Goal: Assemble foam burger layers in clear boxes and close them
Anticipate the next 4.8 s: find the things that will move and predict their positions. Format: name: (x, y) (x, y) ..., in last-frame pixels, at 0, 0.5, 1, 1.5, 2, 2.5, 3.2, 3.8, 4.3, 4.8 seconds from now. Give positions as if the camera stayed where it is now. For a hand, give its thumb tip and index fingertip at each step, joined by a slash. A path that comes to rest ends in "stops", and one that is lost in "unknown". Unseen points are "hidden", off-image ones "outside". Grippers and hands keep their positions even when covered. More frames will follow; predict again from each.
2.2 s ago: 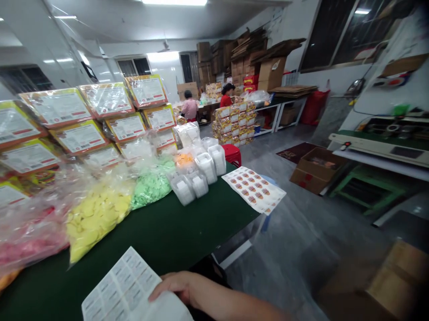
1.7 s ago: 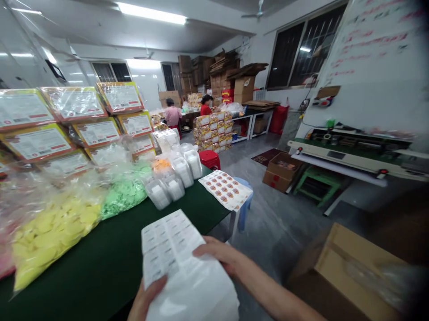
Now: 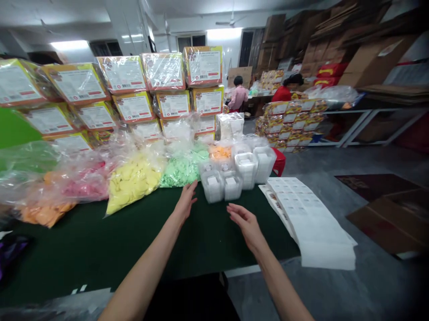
stack of clear clamshell boxes: (212, 183) (212, 182) (207, 184) (207, 185) (195, 180) (176, 250) (108, 265) (149, 246) (143, 251) (138, 256)
purple cloth: (3, 259) (3, 259) (3, 259) (3, 259) (3, 259) (3, 259) (3, 259) (3, 259) (2, 240) (13, 239)
clear clamshell box: hidden hidden hidden hidden hidden hidden hidden (17, 249) (13, 248) (3, 268)
right hand: (232, 210)/(231, 203) (216, 202)/(224, 190) (214, 198)/(218, 190) (210, 199)/(217, 187) (200, 204)/(199, 200) (185, 242)/(169, 247) (119, 258)/(114, 266) (141, 241)/(137, 241) unknown

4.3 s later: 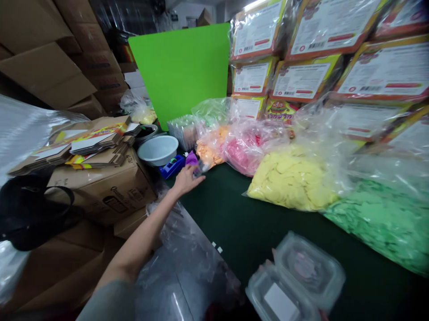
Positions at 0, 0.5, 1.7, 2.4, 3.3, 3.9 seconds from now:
stack of clear clamshell boxes: (277, 277) (267, 273) (365, 310) stops
clear clamshell box: (195, 171) (186, 178) hidden hidden (186, 176) (187, 174)
clear clamshell box: hidden hidden (369, 275) (239, 233) (227, 228) (230, 230)
left hand: (204, 178)/(199, 169) (191, 183)/(186, 172) outside/(427, 300) (239, 253)/(238, 232) (192, 179)/(186, 170) (195, 173)/(188, 167)

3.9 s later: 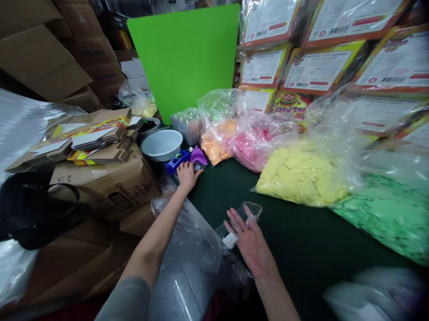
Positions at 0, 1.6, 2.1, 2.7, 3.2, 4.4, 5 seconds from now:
stack of clear clamshell boxes: (372, 299) (372, 299) (362, 288) (335, 305) (328, 297) outside outside
clear clamshell box: (239, 226) (201, 180) stops
clear clamshell box: hidden hidden hidden hidden hidden outside (290, 260)
left hand: (201, 168)/(194, 162) (262, 210)/(255, 192) outside/(381, 266) outside/(356, 279) outside/(352, 276) outside (305, 289)/(284, 244)
right hand: (250, 216)/(245, 206) outside outside outside/(331, 295) outside/(317, 279) outside (309, 266)/(298, 225)

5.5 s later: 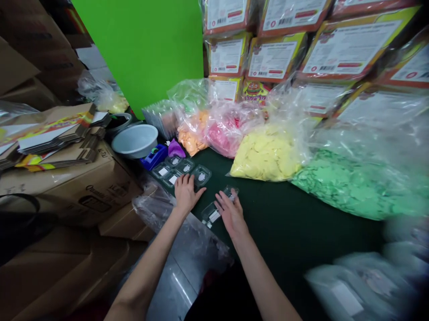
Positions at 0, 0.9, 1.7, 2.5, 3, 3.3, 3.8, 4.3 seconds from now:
stack of clear clamshell boxes: (359, 287) (359, 287) (367, 302) (318, 282) (316, 281) (316, 281) (347, 303) (335, 299)
clear clamshell box: (220, 207) (212, 191) stops
clear clamshell box: hidden hidden hidden (323, 253) (232, 207) stops
left hand: (204, 187)/(195, 175) (225, 202)/(221, 192) outside/(368, 278) (352, 292)/(317, 243) (244, 223)/(237, 206) (297, 265)/(283, 228) outside/(326, 258) (286, 260)/(276, 237)
right hand: (223, 195)/(230, 188) (264, 263)/(255, 244) outside/(361, 299) (352, 314)/(316, 277) unknown

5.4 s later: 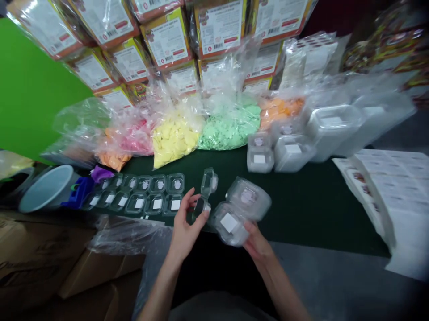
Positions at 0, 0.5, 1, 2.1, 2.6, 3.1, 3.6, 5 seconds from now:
stack of clear clamshell boxes: hidden (252, 213) hidden (247, 216) (251, 217) (252, 221) (278, 223) (260, 220)
clear clamshell box: (204, 196) (202, 194) (193, 196) stops
clear clamshell box: hidden hidden hidden hidden hidden hidden (226, 205) (212, 205)
left hand: (206, 211)/(195, 190) (214, 204)/(206, 188) (157, 208)/(150, 196) (249, 240)/(236, 205) (252, 242)/(240, 204) (251, 236)/(236, 197) (238, 217)/(222, 198) (263, 237)/(242, 196)

